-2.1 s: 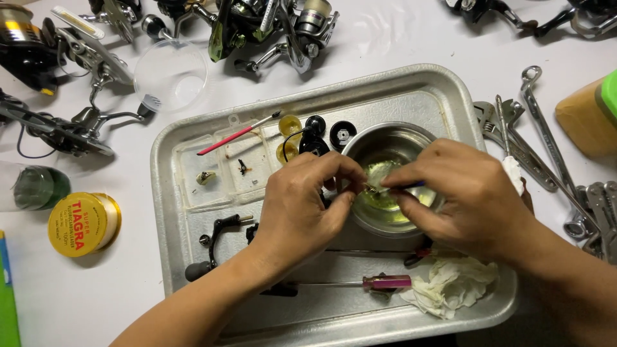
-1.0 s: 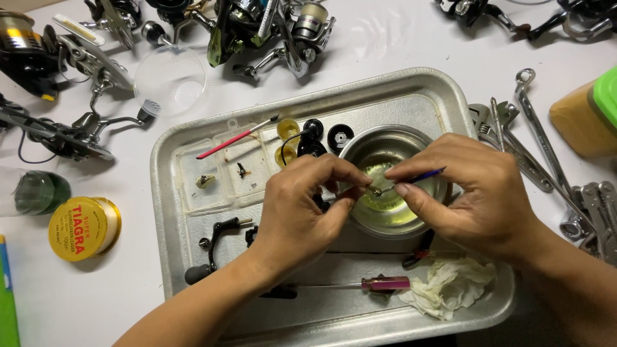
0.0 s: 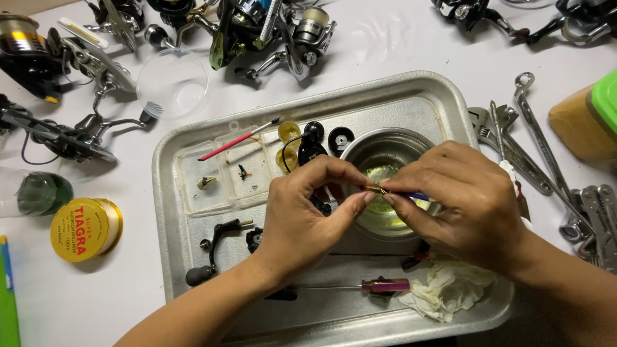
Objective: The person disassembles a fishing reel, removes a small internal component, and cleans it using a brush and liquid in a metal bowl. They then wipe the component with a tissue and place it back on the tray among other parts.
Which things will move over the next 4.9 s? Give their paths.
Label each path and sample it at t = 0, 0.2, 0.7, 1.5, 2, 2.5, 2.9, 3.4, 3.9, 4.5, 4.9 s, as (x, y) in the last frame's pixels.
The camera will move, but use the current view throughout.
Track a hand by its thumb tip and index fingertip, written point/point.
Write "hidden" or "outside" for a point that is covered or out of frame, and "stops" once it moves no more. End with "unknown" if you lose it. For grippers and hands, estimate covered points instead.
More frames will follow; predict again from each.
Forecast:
blue-handled brush: (411, 195) (409, 187) (438, 179) (425, 176) (411, 189) (412, 180) (421, 180) (443, 181) (427, 178) (416, 188) (419, 191)
left hand: (372, 194)/(363, 185) (366, 191)/(365, 186) (363, 187)/(362, 185) (354, 195)/(367, 186) (361, 196)/(366, 190) (365, 186)/(361, 183) (358, 184)/(356, 181) (352, 196)/(361, 194) (364, 187)/(370, 171) (381, 194)/(370, 186) (389, 206)/(381, 190)
right hand: (386, 193)/(384, 182) (387, 193)/(386, 178) (414, 180)/(422, 166) (406, 183)/(405, 174) (383, 192)/(379, 180) (390, 187)/(389, 170) (405, 188)/(405, 176) (412, 184)/(418, 176) (405, 182)/(404, 171) (383, 197)/(383, 182) (385, 201)/(383, 187)

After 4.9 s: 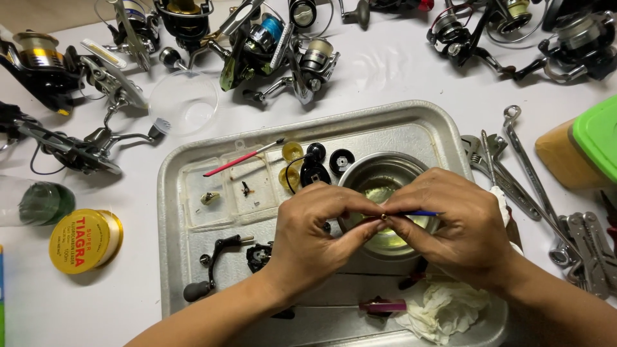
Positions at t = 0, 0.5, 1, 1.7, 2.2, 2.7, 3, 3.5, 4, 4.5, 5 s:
small brass pinion gear: (383, 216) (377, 211) (375, 209) (371, 207) (375, 205) (373, 205) (368, 199) (379, 209) (387, 217) (405, 250) (387, 222)
blue-handled brush: (415, 213) (458, 220) (455, 208) (455, 200) (442, 214) (431, 209) (416, 194) (403, 168) stops
left hand: (386, 226)/(379, 210) (376, 215)/(372, 206) (375, 217)/(372, 207) (374, 214)/(369, 204) (367, 211)/(369, 206) (373, 209)/(366, 204) (369, 204)/(359, 202) (374, 213)/(365, 206) (386, 226)/(381, 219) (381, 207)/(374, 193) (382, 222)/(385, 217)
right hand: (383, 222)/(381, 207) (425, 217)/(438, 208) (422, 205)/(430, 197) (424, 193)/(435, 187) (413, 214)/(420, 206) (405, 210)/(413, 200) (405, 206)/(405, 190) (385, 215)/(390, 199) (390, 221)/(396, 211) (425, 264)/(409, 257) (389, 230)/(391, 216)

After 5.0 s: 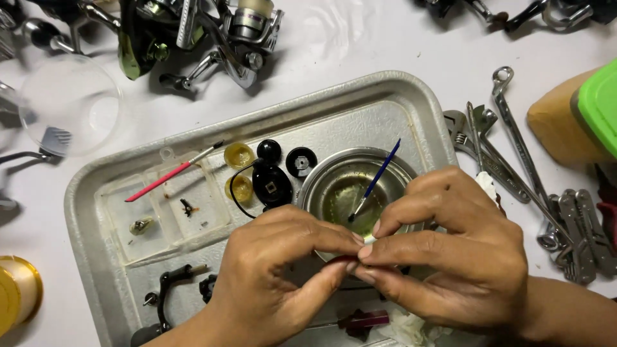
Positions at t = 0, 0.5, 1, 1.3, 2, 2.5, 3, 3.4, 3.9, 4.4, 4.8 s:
small brass pinion gear: (358, 260) (338, 223) (342, 229) (349, 239) hidden hidden hidden hidden hidden (352, 228) (352, 218)
crumpled white tissue: (415, 329) (415, 329) (454, 331) (381, 291) (317, 250) (319, 258) (346, 253) (331, 248) (330, 260) stops
left hand: (352, 257)/(356, 250) (339, 241)/(337, 227) (339, 246)/(339, 234) (344, 260)/(344, 251) (321, 253)/(339, 216) (326, 258)/(333, 253) (339, 253)/(340, 235) (324, 251)/(344, 212) (331, 249)/(336, 247) (323, 243)/(335, 234) (337, 254)/(335, 234)
right hand: (362, 272)/(363, 253) (426, 313)/(414, 292) (485, 337)/outside (414, 306)/(411, 278) (338, 260)/(354, 255) (347, 250)/(343, 243) (357, 245)/(350, 217) (362, 228)/(358, 209) (350, 252)/(350, 233) (353, 246)/(350, 212) (360, 224)/(354, 209)

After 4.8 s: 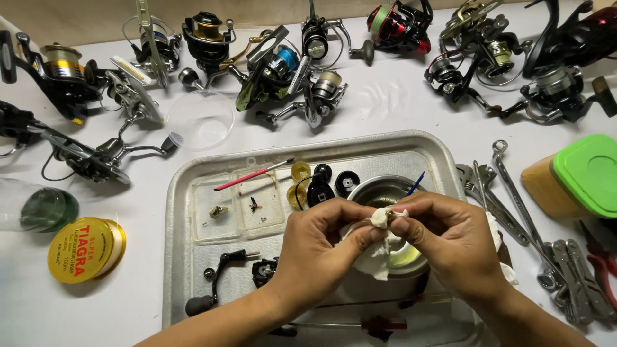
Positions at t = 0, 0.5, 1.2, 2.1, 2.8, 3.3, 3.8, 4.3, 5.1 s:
small brass pinion gear: (390, 215) (395, 220) (398, 217) (374, 214) (380, 218) (386, 228) (376, 225) (363, 222) (379, 232)
crumpled white tissue: (376, 241) (380, 242) (381, 228) (387, 229) (405, 230) (402, 246) (403, 244) (458, 240) (389, 228)
left hand: (381, 232)/(380, 218) (377, 228)/(375, 221) (359, 223)/(329, 241) (371, 222)/(375, 214) (370, 217)/(370, 211) (382, 235)/(379, 231) (379, 230)/(364, 217) (376, 230)/(355, 215) (376, 236)/(359, 227)
right hand: (394, 224)/(389, 216) (389, 236)/(395, 220) (395, 232)/(397, 217) (392, 238)/(388, 225) (428, 234)/(435, 211) (422, 250)/(392, 226) (401, 237)/(394, 224) (466, 235)/(450, 236) (392, 234)/(383, 224)

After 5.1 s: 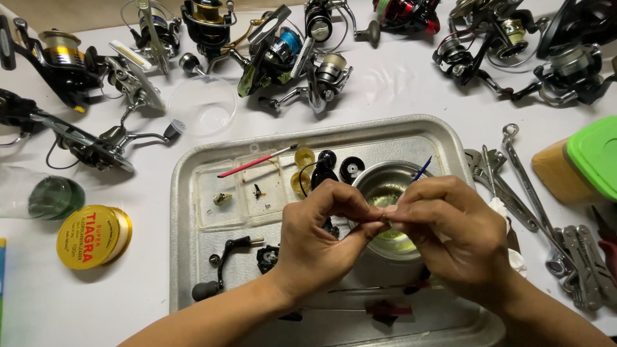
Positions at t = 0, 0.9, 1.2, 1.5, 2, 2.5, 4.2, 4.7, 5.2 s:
small brass pinion gear: (385, 219) (381, 208) (387, 213) (372, 197) (349, 171) (349, 181) (381, 215) (388, 235) (389, 252)
crumpled white tissue: (395, 214) (433, 227) (424, 224) (417, 217) (432, 303) (448, 312) stops
long screwdriver with clear and red handle: (390, 287) (390, 287) (390, 287) (390, 287) (390, 287) (385, 291) (489, 245) (445, 251) (407, 250)
left hand: (382, 222)/(365, 214) (385, 218)/(376, 209) (386, 222)/(376, 214) (344, 175)/(354, 157) (346, 183)/(349, 166) (334, 184)/(350, 182) (378, 227)/(374, 211) (385, 247)/(394, 228) (389, 264)/(393, 244)
right hand: (398, 221)/(390, 211) (408, 213)/(401, 209) (394, 226)/(397, 209) (399, 226)/(413, 216) (437, 320)/(437, 307) (423, 298)/(412, 280) (551, 273)/(546, 261) (491, 271)/(476, 258) (452, 289)/(450, 271)

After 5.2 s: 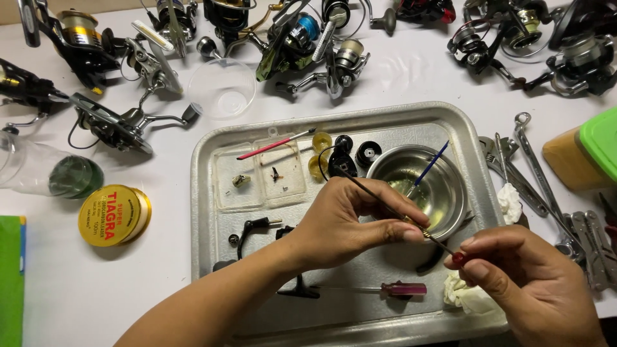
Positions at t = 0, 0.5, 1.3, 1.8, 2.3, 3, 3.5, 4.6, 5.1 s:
small brass pinion gear: (416, 227) (368, 173) (350, 150) (364, 175) (332, 200) (297, 226) (326, 277) (341, 282) (342, 279)
long screwdriver with clear and red handle: (424, 232) (463, 227) (419, 257) (409, 257) (400, 250) (408, 250) (420, 263) stops
left hand: (417, 239)/(421, 221) (357, 169)/(361, 164) (336, 136)/(347, 117) (352, 158)/(360, 146) (289, 212)/(292, 190) (291, 216)/(295, 211) (323, 273)/(321, 269) (324, 246)/(316, 233) (252, 187)/(296, 166)
right hand: (470, 268)/(467, 252) (517, 262)/(518, 247) (457, 270)/(452, 261) (447, 271)/(440, 256) (446, 265)/(441, 257) (451, 269)/(443, 257) (372, 288)/(376, 273) (344, 278)/(348, 273) (463, 215)/(456, 200)

